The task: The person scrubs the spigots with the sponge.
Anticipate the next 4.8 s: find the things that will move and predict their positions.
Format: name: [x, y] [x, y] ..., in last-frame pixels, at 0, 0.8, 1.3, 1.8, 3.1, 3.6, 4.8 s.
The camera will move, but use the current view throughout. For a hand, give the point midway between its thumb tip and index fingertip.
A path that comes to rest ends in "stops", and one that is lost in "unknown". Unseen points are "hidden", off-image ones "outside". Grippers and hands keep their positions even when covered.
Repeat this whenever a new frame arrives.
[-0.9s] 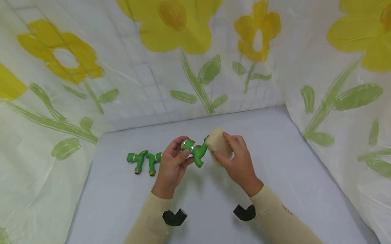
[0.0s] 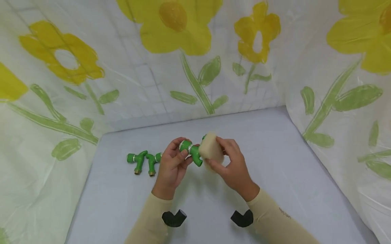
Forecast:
green spigot: [193, 151] [199, 153] [194, 149] [191, 145] [194, 146] [195, 139] [193, 149]
beige sponge: [211, 150] [215, 145] [210, 148] [203, 152] [211, 144] [203, 151] [203, 147]
left hand: [185, 145] [188, 152] [191, 154] [191, 154] [190, 151] [194, 153] [196, 158]

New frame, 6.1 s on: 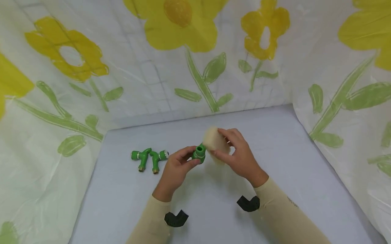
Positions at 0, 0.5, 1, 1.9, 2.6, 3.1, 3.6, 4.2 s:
green spigot: [200, 152] [196, 146] [193, 144] [195, 140] [191, 154] [191, 149] [192, 150] [193, 153]
beige sponge: [216, 142] [212, 143] [211, 147] [202, 158] [209, 154] [213, 150] [211, 150] [209, 149]
left hand: [197, 155] [195, 153] [194, 151] [192, 148] [195, 161] [194, 151] [194, 152] [197, 155]
right hand: [214, 140] [209, 145] [206, 148] [203, 156] [207, 151] stops

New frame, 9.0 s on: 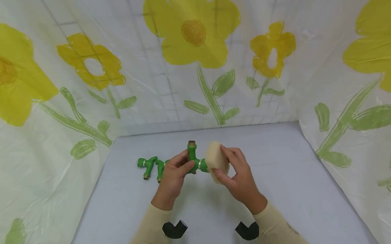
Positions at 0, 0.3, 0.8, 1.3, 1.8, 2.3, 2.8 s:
green spigot: [195, 161] [194, 158] [200, 160] [203, 166] [189, 167] stops
beige sponge: [216, 159] [211, 165] [216, 161] [223, 154] [230, 158] [228, 159] [217, 185]
left hand: [191, 155] [192, 156] [200, 160] [199, 160] [184, 157] [185, 160] [171, 156]
right hand: [215, 159] [211, 162] [216, 159] [221, 155] [228, 157] [225, 160] [218, 187]

